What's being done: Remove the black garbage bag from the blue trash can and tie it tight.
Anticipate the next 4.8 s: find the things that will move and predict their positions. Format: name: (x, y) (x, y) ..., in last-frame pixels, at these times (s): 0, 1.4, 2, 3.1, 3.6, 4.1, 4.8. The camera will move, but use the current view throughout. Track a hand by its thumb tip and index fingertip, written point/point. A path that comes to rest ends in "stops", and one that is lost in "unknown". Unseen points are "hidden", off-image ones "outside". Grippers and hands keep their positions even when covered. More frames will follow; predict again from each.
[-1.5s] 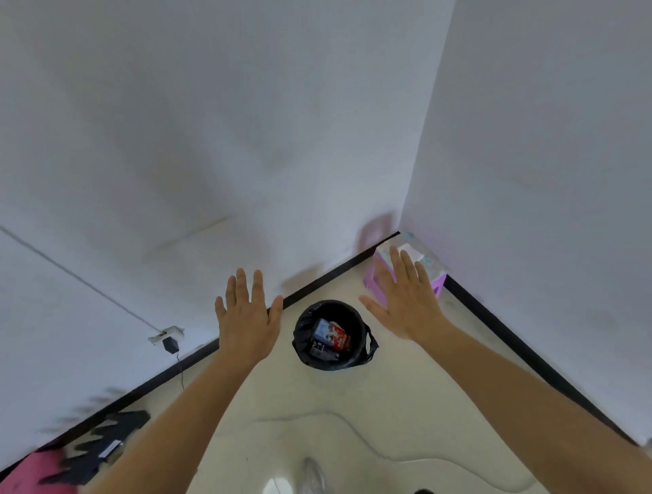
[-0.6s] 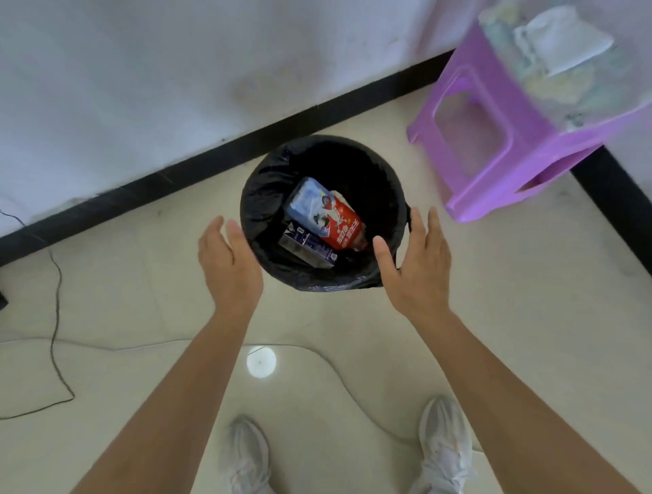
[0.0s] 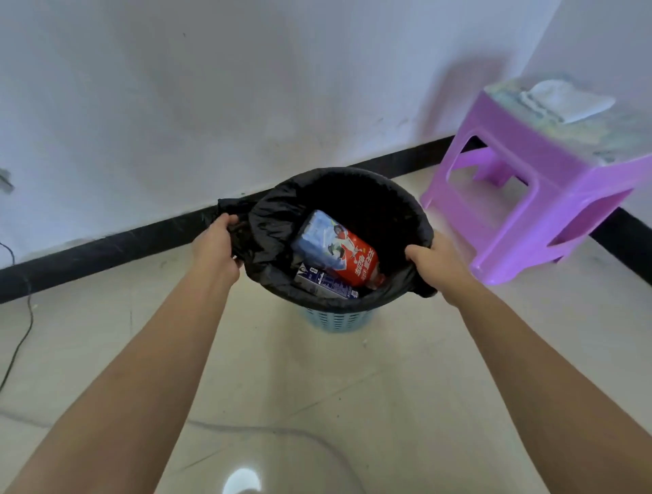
black garbage bag: (331, 239) (331, 215) (331, 236) (325, 236) (326, 255) (318, 252) (333, 253)
left hand: (234, 214)/(243, 218) (252, 51)/(239, 80) (333, 214)/(261, 143) (257, 143)/(264, 154) (259, 138)/(267, 172) (315, 159)/(295, 174) (306, 203)/(317, 206)
right hand: (407, 252)/(406, 248) (406, 84)/(416, 101) (387, 225)/(412, 205) (366, 204)/(363, 201) (363, 173)/(376, 212) (327, 213)/(354, 238) (394, 169)/(394, 200)

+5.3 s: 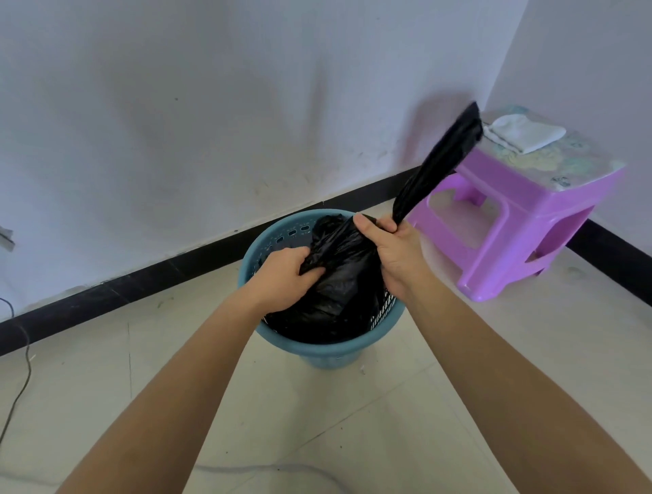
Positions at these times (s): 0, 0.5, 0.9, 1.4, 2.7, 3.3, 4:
black garbage bag: (334, 285) (334, 285) (334, 286) (324, 296) (324, 306) (332, 307) (317, 303)
left hand: (324, 265)/(319, 268) (301, 258)/(318, 251) (301, 255)/(308, 248) (248, 207)/(262, 230) (320, 261)/(318, 266) (329, 253)/(339, 279) (293, 246)/(288, 236)
right hand: (352, 222)/(390, 233) (344, 228)/(342, 248) (368, 227)/(388, 239) (360, 238)/(360, 273) (332, 278)/(338, 297) (386, 202)/(371, 226) (332, 268)/(339, 273)

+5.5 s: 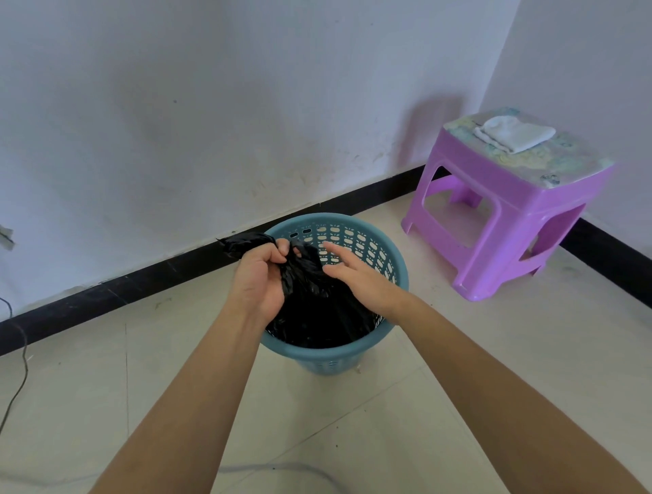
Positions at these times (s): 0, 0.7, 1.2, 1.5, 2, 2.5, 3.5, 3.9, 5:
black garbage bag: (316, 304) (321, 301) (318, 302) (318, 301) (330, 291) (320, 299) (324, 302) (327, 303) (319, 301)
left hand: (286, 262)/(282, 256) (276, 256)/(271, 247) (280, 267)/(280, 248) (295, 257)/(307, 255) (283, 223)/(300, 225) (242, 227)/(261, 237) (309, 272)/(277, 236) (315, 261)/(307, 252) (289, 247)/(300, 240)
right hand: (323, 262)/(315, 245) (341, 251)/(350, 270) (341, 271)/(336, 232) (328, 247)/(322, 270) (374, 209)/(370, 224) (399, 218)/(390, 225) (347, 244)/(343, 257) (341, 245)/(338, 252) (334, 243)/(328, 254)

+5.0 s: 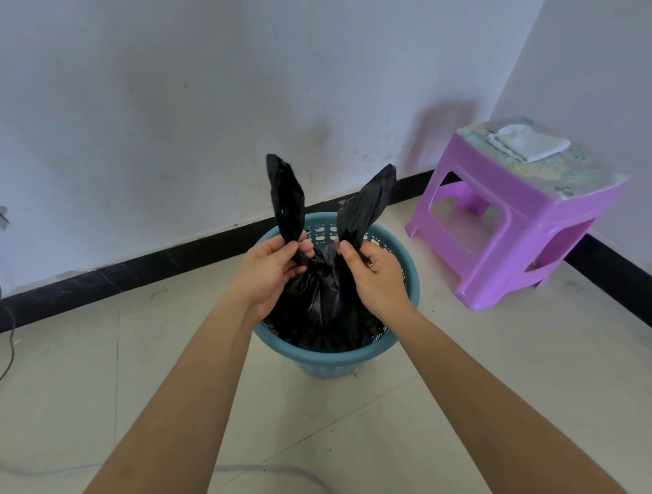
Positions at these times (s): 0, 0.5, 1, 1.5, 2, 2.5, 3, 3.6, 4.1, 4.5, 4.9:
black garbage bag: (324, 300) (326, 301) (327, 305) (328, 307) (330, 311) (325, 317) (322, 317) (331, 313) (329, 314) (326, 318) (323, 315)
left hand: (296, 243)/(308, 236) (301, 243)/(309, 241) (306, 238)/(308, 246) (316, 262)/(316, 258) (311, 239)/(314, 247) (305, 235)/(300, 251) (298, 234)/(304, 246) (308, 241)/(314, 240) (312, 242)/(311, 247) (329, 237)/(329, 250) (315, 244)/(313, 250)
right hand: (343, 242)/(335, 252) (336, 254)/(329, 260) (330, 268)/(326, 260) (327, 264)/(320, 265) (335, 214)/(330, 219) (336, 232)/(328, 237) (341, 225)/(330, 227) (353, 218)/(348, 207) (348, 220)/(343, 209) (348, 230)/(342, 217) (353, 237)/(348, 228)

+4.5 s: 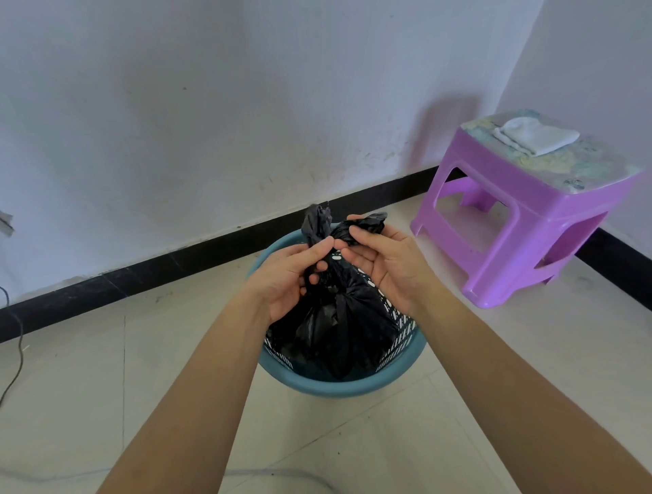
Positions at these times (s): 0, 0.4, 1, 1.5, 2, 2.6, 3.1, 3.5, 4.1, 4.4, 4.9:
black garbage bag: (331, 321) (328, 318) (326, 316) (325, 304) (326, 310) (330, 312) (334, 318) (331, 314) (324, 316) (335, 307) (335, 243)
left hand: (332, 238)/(333, 251) (318, 245)/(316, 252) (321, 250)/(325, 244) (323, 264)/(304, 256) (310, 249)/(305, 235) (314, 250)/(310, 239) (311, 264)/(303, 253) (308, 251)/(306, 246) (278, 206)/(217, 175) (316, 281)/(310, 257) (301, 207)/(311, 188)
right hand: (351, 230)/(345, 218) (357, 237)/(352, 229) (343, 281)/(334, 267) (376, 258)/(362, 235) (326, 258)/(318, 246) (327, 267)/(325, 254) (335, 249)/(324, 242) (337, 259)/(345, 260) (349, 272)/(353, 270) (358, 257)/(359, 255) (352, 231)/(370, 191)

